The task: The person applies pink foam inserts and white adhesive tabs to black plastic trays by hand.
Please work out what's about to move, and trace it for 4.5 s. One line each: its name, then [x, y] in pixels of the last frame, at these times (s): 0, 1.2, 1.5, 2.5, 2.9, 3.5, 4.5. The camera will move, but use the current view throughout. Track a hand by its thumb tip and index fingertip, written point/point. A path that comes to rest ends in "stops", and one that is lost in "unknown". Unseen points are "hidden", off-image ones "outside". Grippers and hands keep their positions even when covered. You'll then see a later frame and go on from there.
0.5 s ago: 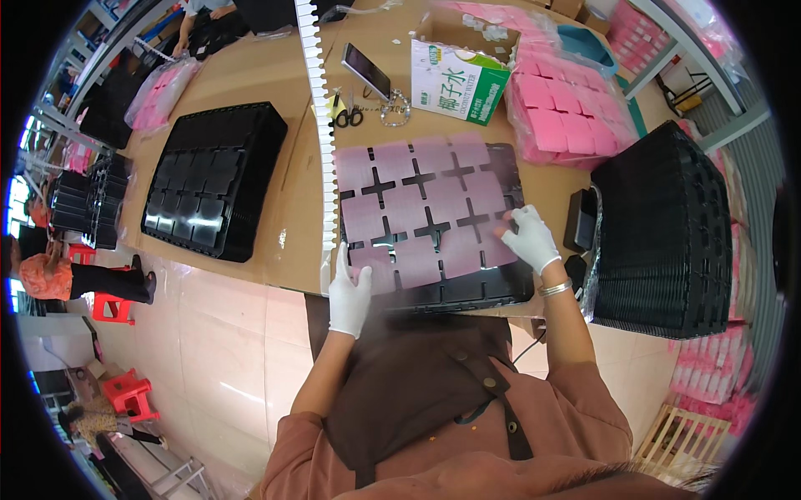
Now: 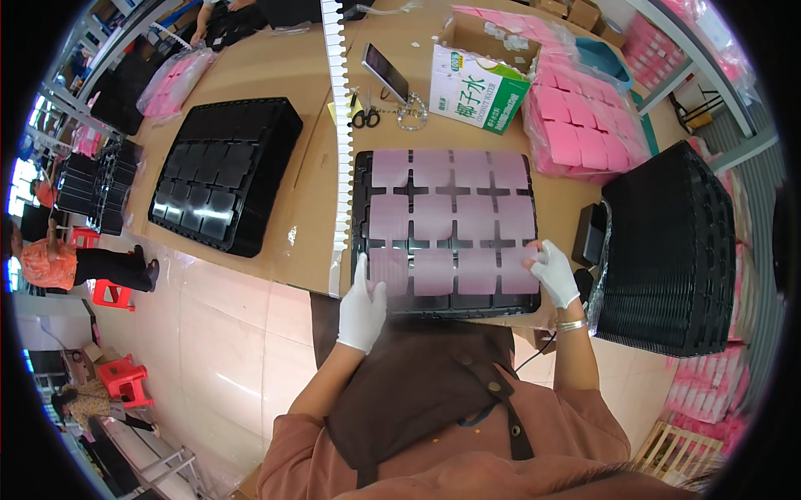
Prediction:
black plastic tray: [447, 232] [447, 232] [447, 232] [447, 232] [447, 232] [443, 224] [188, 147]
left hand: [381, 286]/[359, 257] [431, 212]/[418, 183] [416, 207]/[405, 177] [392, 277]/[388, 237] [372, 312]/[377, 292] [373, 284]/[341, 261] [201, 211]/[193, 197]
right hand: [524, 264]/[527, 250] [472, 200]/[491, 173] [477, 197]/[505, 167] [506, 281]/[512, 242] [519, 313]/[512, 288] [509, 289]/[537, 264] [451, 292]/[449, 279]

